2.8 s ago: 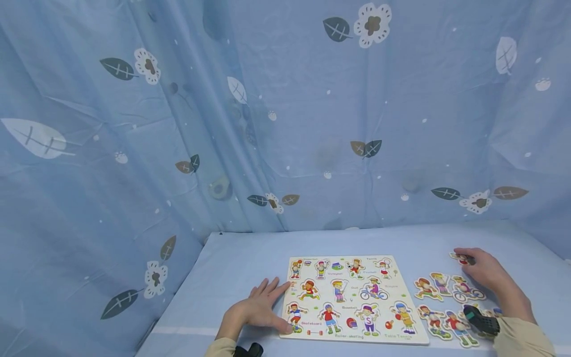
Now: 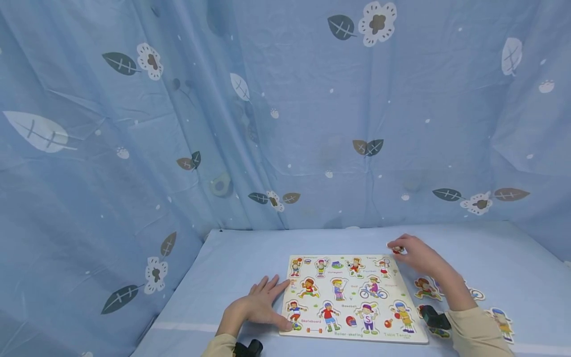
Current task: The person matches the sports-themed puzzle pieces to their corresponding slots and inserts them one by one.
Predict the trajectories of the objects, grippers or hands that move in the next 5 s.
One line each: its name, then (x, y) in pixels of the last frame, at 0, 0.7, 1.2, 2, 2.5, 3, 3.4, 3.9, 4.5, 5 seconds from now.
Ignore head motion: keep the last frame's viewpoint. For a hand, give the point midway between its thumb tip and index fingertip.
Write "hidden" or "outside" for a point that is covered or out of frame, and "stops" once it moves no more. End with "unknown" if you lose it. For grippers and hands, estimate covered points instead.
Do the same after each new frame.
tennis player puzzle piece: (397, 249) (383, 261) (383, 264) stops
runner puzzle piece: (426, 289) (426, 289) (426, 289) (426, 289) (426, 289) (426, 289) (426, 289) (428, 289) (420, 283) (410, 279)
right hand: (389, 253) (376, 266) (374, 271) (376, 271) (384, 264) (407, 278) (418, 287) (419, 292) (415, 285) (404, 281)

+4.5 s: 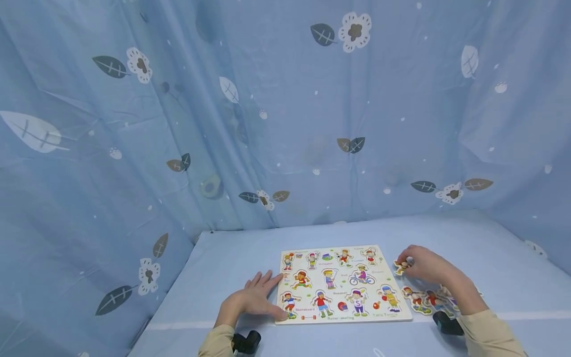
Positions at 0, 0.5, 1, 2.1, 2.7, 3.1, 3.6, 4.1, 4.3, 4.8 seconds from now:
runner puzzle piece: (403, 266) (394, 263) (368, 262) (307, 271) (300, 277) stops
right hand: (399, 270) (389, 267) (363, 267) (303, 273) (296, 278) (297, 281) (296, 281) (296, 279) (297, 278) (305, 275)

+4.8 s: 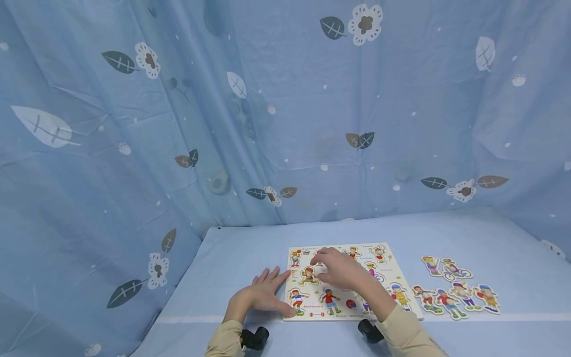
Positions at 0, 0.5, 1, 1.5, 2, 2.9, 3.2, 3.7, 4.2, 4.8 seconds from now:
baseball player puzzle piece: (431, 266) (431, 266) (431, 266) (431, 266) (432, 265) (434, 263) (433, 264) (432, 263) (427, 262) (420, 259)
right hand: (312, 272) (330, 269) (348, 265) (376, 264) (404, 258) (424, 267) (425, 268) (425, 268) (420, 266) (412, 263)

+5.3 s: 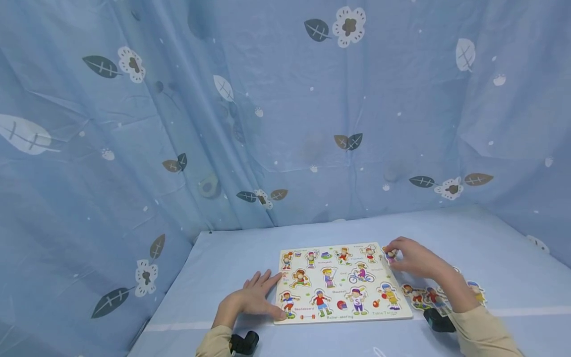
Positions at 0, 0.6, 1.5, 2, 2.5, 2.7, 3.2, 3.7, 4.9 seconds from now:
baseball player puzzle piece: (391, 255) (369, 257) (339, 269) (330, 274) stops
right hand: (385, 261) (363, 263) (333, 275) (325, 281) (325, 282) (324, 282) (323, 280) (323, 278) (374, 256)

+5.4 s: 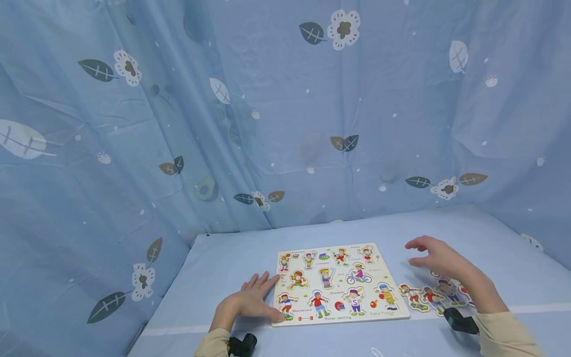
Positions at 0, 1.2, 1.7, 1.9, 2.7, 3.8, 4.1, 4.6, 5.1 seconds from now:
cyclist puzzle piece: hidden (437, 266) (435, 263) (433, 261) (417, 260) (377, 262) (369, 265) (360, 272) (358, 273)
right hand: (405, 257) (424, 269) (423, 266) (422, 264) (406, 264) (367, 268) (359, 270) (350, 276) (348, 279)

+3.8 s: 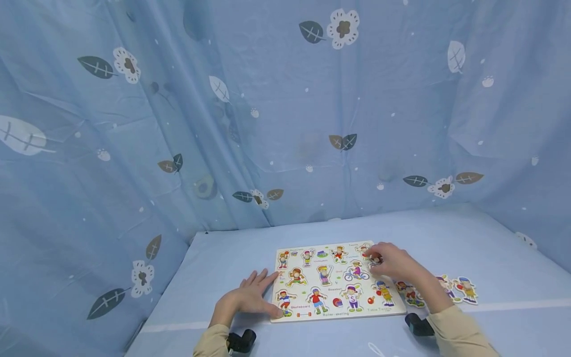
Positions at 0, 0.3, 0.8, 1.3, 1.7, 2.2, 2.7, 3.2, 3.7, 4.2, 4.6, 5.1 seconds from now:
cyclist puzzle piece: (375, 260) (367, 262) (357, 270) stops
right hand: (364, 265) (357, 268) (348, 274) (346, 276) (343, 276) (343, 275) (342, 276) (341, 272) (349, 275) (363, 280) (380, 282) (397, 292)

